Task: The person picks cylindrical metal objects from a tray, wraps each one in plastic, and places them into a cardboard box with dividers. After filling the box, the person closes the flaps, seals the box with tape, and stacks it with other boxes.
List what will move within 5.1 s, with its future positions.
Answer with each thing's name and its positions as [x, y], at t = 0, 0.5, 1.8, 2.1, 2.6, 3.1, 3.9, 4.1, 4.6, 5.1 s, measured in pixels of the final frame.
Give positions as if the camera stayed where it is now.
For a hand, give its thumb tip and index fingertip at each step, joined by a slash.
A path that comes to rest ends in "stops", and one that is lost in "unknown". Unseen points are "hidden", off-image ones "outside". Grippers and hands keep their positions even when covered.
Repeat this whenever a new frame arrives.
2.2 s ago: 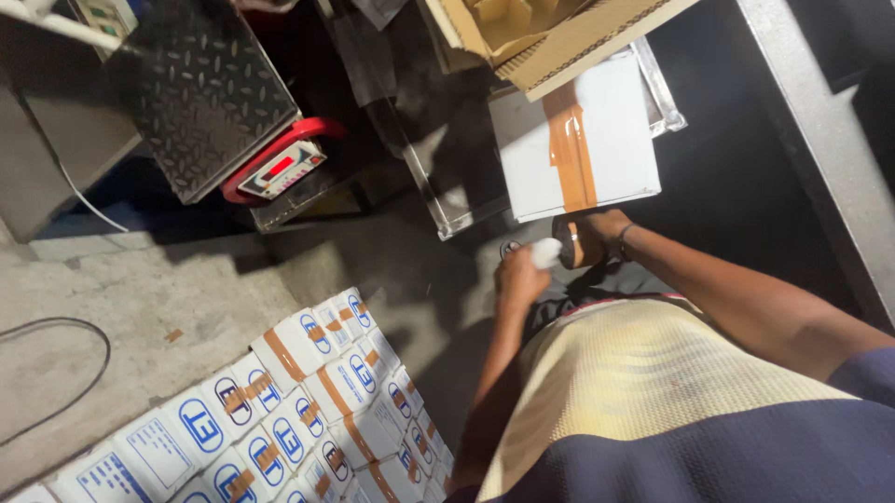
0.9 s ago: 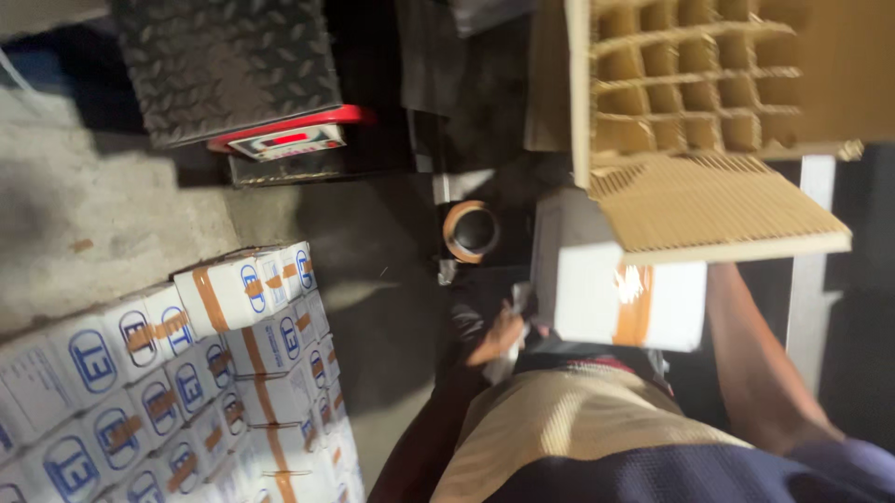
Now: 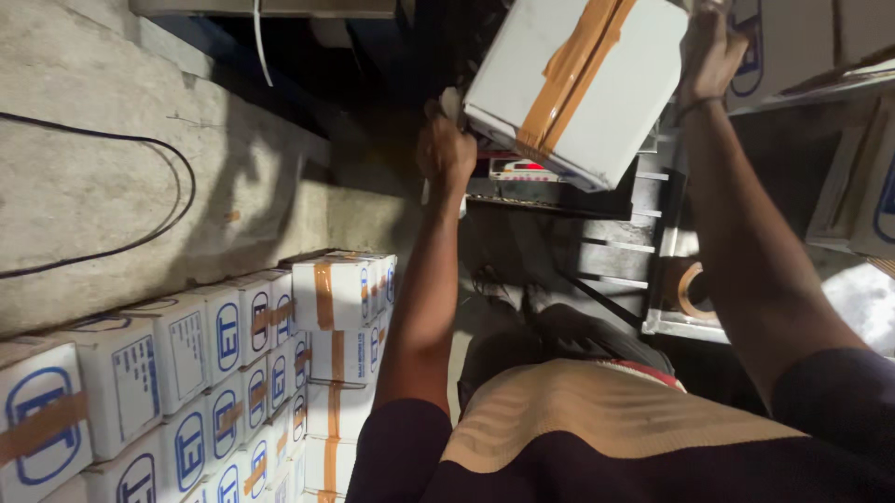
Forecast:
white box sealed with brown tape: [576, 81] [575, 76] outside outside outside outside hidden hidden hidden hidden
left hand: [457, 124]/[439, 104] [426, 173]/[420, 173] outside outside outside outside outside outside [397, 463]/[387, 446] [515, 390]/[495, 379]
right hand: outside [746, 90]/[717, 102] [393, 497]/outside outside outside outside outside outside outside [768, 399]/[767, 390]

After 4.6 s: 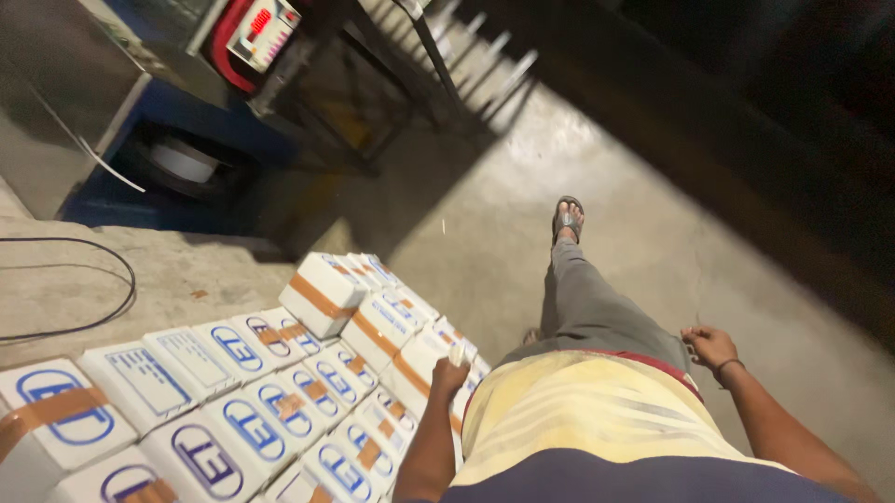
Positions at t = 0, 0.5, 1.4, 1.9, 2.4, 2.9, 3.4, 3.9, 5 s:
cardboard box of wrapped metal cylinders: hidden hidden outside outside outside outside outside outside [491, 30]
left hand: [472, 357]/[461, 359] [462, 203]/[452, 217] outside/[425, 1] outside outside outside outside outside outside
right hand: [670, 320]/[669, 327] outside outside outside unknown

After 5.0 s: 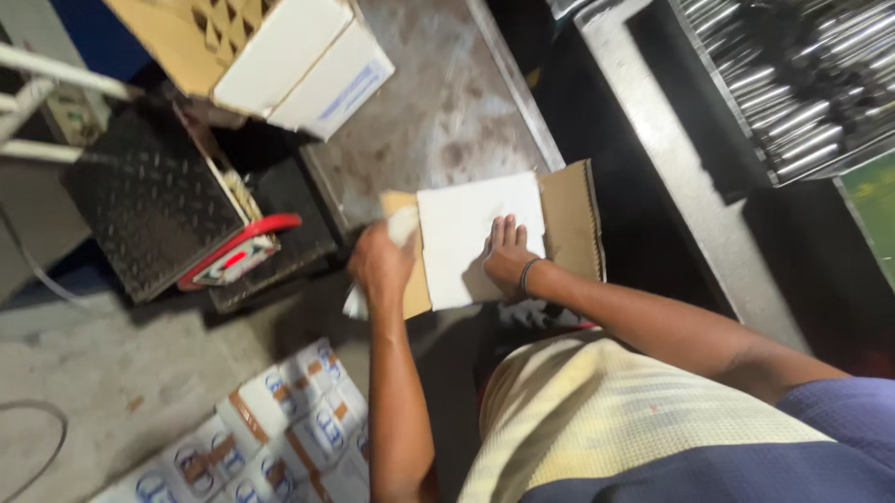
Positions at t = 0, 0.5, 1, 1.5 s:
cardboard box of wrapped metal cylinders: [484, 240] [484, 242] [513, 239] [533, 223]
left hand: [426, 239]/[397, 226] [476, 241]/[466, 202] [478, 221]/[452, 202] [517, 260]/[508, 230]
right hand: [508, 284]/[497, 234] [558, 217]/[558, 184] [458, 198]/[472, 172] [436, 213]/[449, 193]

